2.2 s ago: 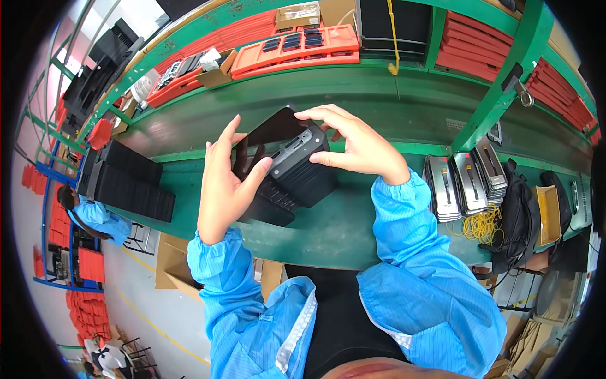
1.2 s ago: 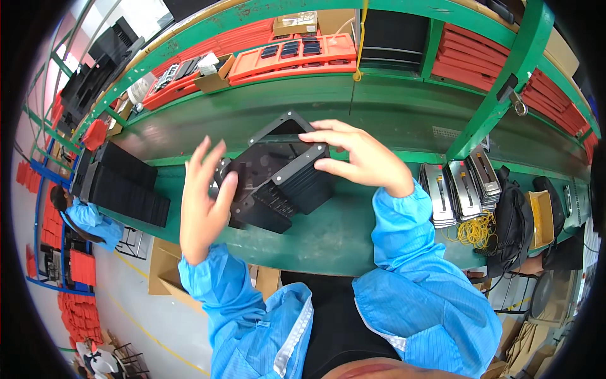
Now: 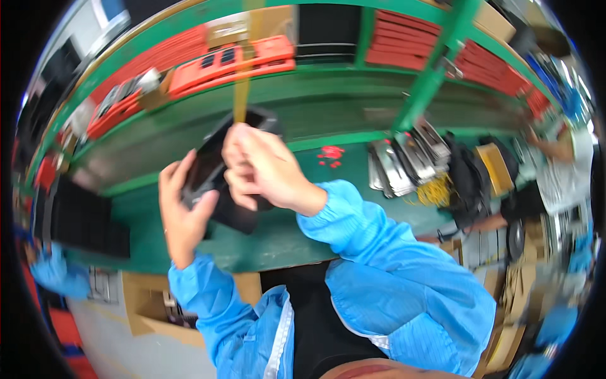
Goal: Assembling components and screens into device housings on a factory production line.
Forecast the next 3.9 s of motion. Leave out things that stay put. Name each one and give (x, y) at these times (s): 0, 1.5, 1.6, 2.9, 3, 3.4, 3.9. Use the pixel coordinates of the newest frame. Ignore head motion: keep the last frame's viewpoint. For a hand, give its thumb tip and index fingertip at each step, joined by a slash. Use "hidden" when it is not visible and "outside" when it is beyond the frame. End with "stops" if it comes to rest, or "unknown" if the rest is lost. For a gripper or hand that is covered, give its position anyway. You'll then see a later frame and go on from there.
yellow elastic cord with pick tool: (241, 118) (267, 95) stops
silver phone frame: hidden (513, 110) (513, 110) (391, 112) (404, 115) (485, 135) (227, 152)
left hand: (210, 195)/(190, 154) (176, 233)/(162, 223) (176, 233)/(162, 223) (181, 236)/(162, 227) (182, 235)/(164, 225) (188, 237)/(148, 216) (236, 207)/(173, 159)
right hand: (244, 129)/(245, 160) (456, 150)/(446, 147) (455, 150)/(445, 147) (402, 104)/(403, 99) (423, 92)/(424, 90) (488, 136)/(490, 139) (251, 135)/(261, 128)

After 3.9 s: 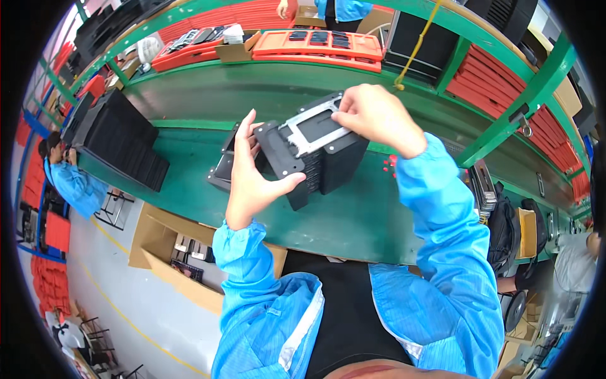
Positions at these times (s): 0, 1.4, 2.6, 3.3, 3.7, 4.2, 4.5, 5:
black phone screen: hidden (462, 186) (355, 205) (297, 118) (309, 120) (319, 115) (318, 126) (315, 131)
left hand: (304, 180)/(254, 114) (367, 244)/(378, 223) (348, 214)/(364, 199) (291, 162)/(276, 116) (307, 142)/(292, 94) (319, 136)/(301, 87) (313, 144)/(302, 87) (305, 149)/(296, 92)
right hand: (338, 119)/(347, 116) (463, 208)/(469, 197) (402, 160)/(405, 160) (370, 172)/(358, 161) (369, 132)/(366, 101) (365, 144)/(360, 99) (362, 150)/(353, 111) (361, 153)/(350, 120)

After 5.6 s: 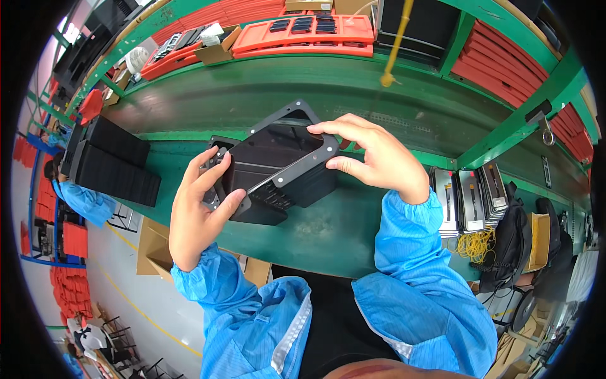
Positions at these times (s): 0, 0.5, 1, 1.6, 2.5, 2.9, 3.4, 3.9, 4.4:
yellow elastic cord with pick tool: (387, 79) (387, 79) (387, 79) (287, 204) (389, 109) (368, 109) (375, 107) (395, 87) (395, 87)
left hand: (239, 198)/(227, 157) (231, 185)/(220, 154) (232, 193)/(225, 156) (244, 199)/(235, 155) (211, 185)/(190, 171) (204, 200)/(185, 181) (204, 194)/(186, 179) (206, 199)/(185, 181) (238, 230)/(215, 224)
right hand: (332, 167)/(315, 129) (331, 167)/(314, 130) (367, 148)/(360, 109) (276, 241)/(300, 240) (353, 128)/(358, 140) (363, 130)/(372, 113) (371, 134)/(380, 111) (421, 128)/(436, 94) (497, 214)/(499, 207)

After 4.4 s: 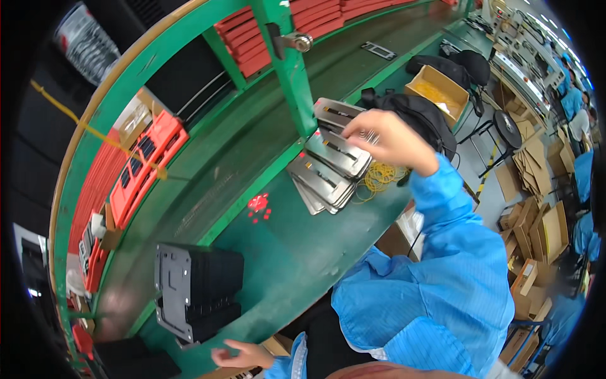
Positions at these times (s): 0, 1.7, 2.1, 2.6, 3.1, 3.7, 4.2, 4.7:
black phone screen: hidden hidden hidden hidden hidden (301, 189) (288, 288) (253, 301)
silver phone frame: (379, 50) (392, 39) (348, 220) (182, 282) stops
left hand: (226, 339)/(210, 348) (350, 279)/(333, 241) (344, 279)/(323, 249) (295, 351)/(280, 336) (268, 344)/(260, 328) (301, 299)/(294, 284) (315, 290)/(270, 274) (264, 314)/(259, 286)
right hand: (351, 144)/(348, 136) (391, 47)/(396, 47) (338, 205)/(331, 186) (179, 272)/(181, 263) (238, 215)/(234, 207) (320, 203)/(313, 193) (279, 284)/(274, 282) (252, 216)/(252, 214)

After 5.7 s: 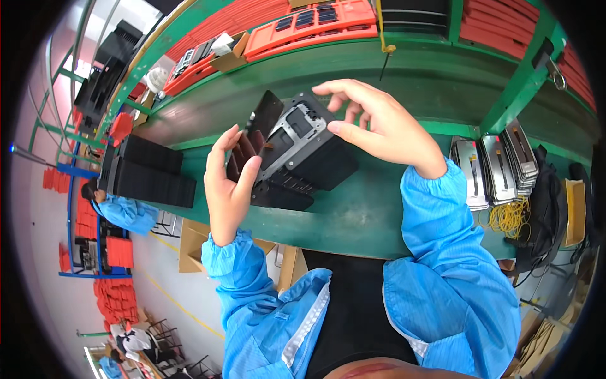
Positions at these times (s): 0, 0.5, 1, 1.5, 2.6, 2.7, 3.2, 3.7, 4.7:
black phone screen: (256, 135) (288, 121) (282, 136) (284, 135) (283, 141) (283, 141) (283, 141) (283, 141) hidden
yellow elastic cord with pick tool: (387, 48) (387, 48) (387, 48) (387, 48) (387, 48) (387, 48) (297, 215) (291, 169) (359, 83)
black fixture tray: (236, 169) (236, 169) (236, 169) (236, 169) (236, 169) (236, 169) (236, 169) (236, 169) (304, 138)
left hand: (255, 157)/(234, 127) (287, 146)/(258, 108) (285, 158)/(252, 114) (284, 153)/(255, 113) (249, 176)/(246, 139) (252, 178)/(249, 144) (281, 195)/(259, 150) (273, 181)/(252, 142) (308, 196)/(258, 162)
right hand: (337, 130)/(320, 94) (342, 141)/(322, 99) (342, 149)/(318, 119) (341, 145)/(320, 118) (414, 50)/(406, 40) (403, 52)/(389, 48) (312, 227)/(310, 222) (293, 192)/(303, 188) (382, 68)/(356, 64)

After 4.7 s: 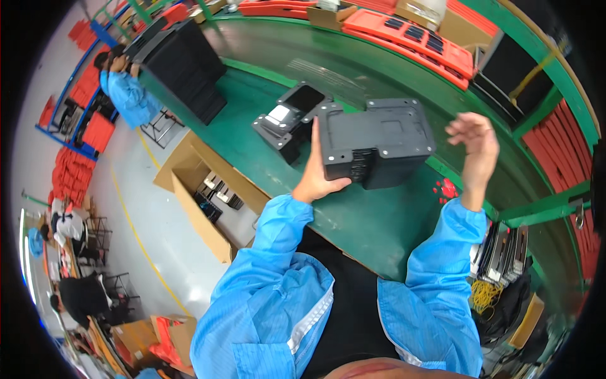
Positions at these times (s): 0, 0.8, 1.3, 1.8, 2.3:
black fixture tray: (375, 131) (403, 183) (413, 228) (281, 72) (266, 79)
stack of black fixture trays: (371, 165) (393, 202) (396, 235) (297, 101) (281, 109)
left hand: (350, 183)/(318, 124) (378, 240)/(329, 197) (351, 261)/(332, 193) (297, 166)/(277, 127) (288, 142)/(273, 125)
right hand: (483, 127)/(461, 106) (420, 166)/(410, 157) (434, 230)/(424, 211) (347, 51)/(330, 51) (331, 60)/(317, 57)

